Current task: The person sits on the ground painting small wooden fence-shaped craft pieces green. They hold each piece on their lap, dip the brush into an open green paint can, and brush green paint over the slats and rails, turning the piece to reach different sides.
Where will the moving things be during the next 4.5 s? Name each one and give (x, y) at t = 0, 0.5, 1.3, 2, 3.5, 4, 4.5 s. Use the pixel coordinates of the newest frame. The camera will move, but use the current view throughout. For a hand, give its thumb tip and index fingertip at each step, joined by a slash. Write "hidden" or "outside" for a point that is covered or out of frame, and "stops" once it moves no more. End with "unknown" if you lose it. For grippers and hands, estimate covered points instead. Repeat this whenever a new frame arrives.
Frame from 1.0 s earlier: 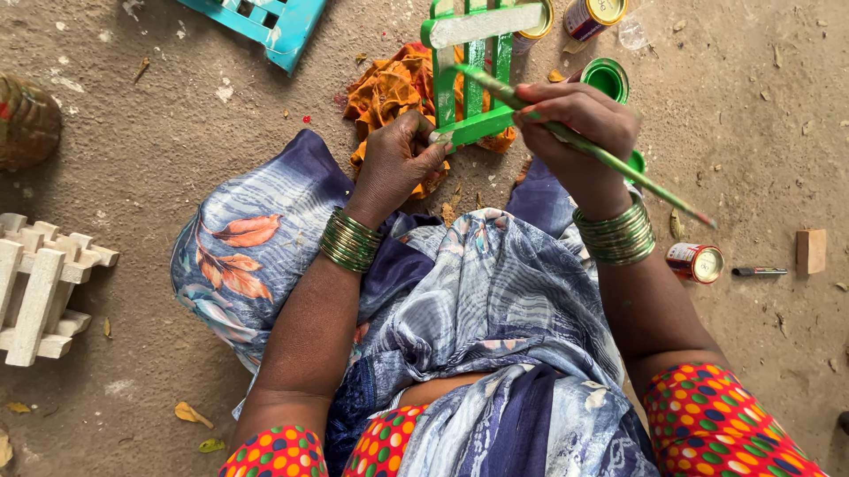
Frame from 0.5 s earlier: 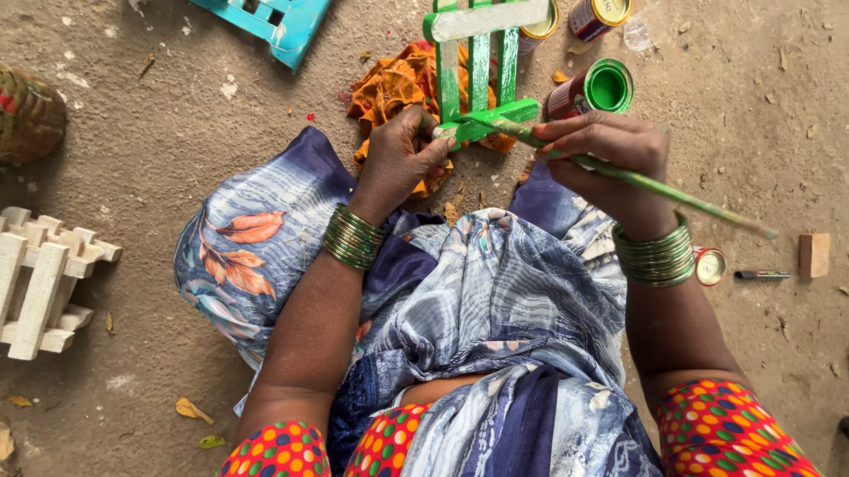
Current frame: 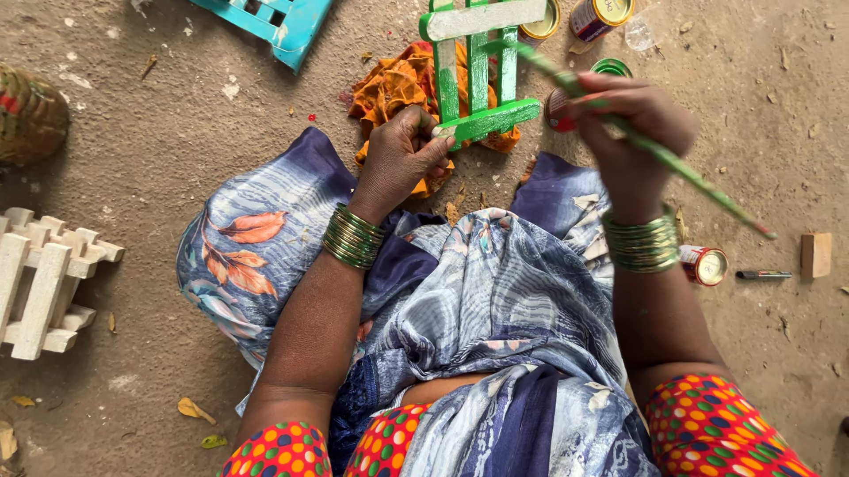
long green paintbrush: (631, 135) (665, 125) (717, 130) (538, 164) (634, 155) (580, 146) (603, 143)
right hand: (575, 101)/(591, 99) (638, 96)/(645, 94) (668, 99)/(686, 99) (501, 140)/(509, 137) (555, 127)/(569, 123) (528, 112)/(547, 114) (563, 108)/(580, 110)

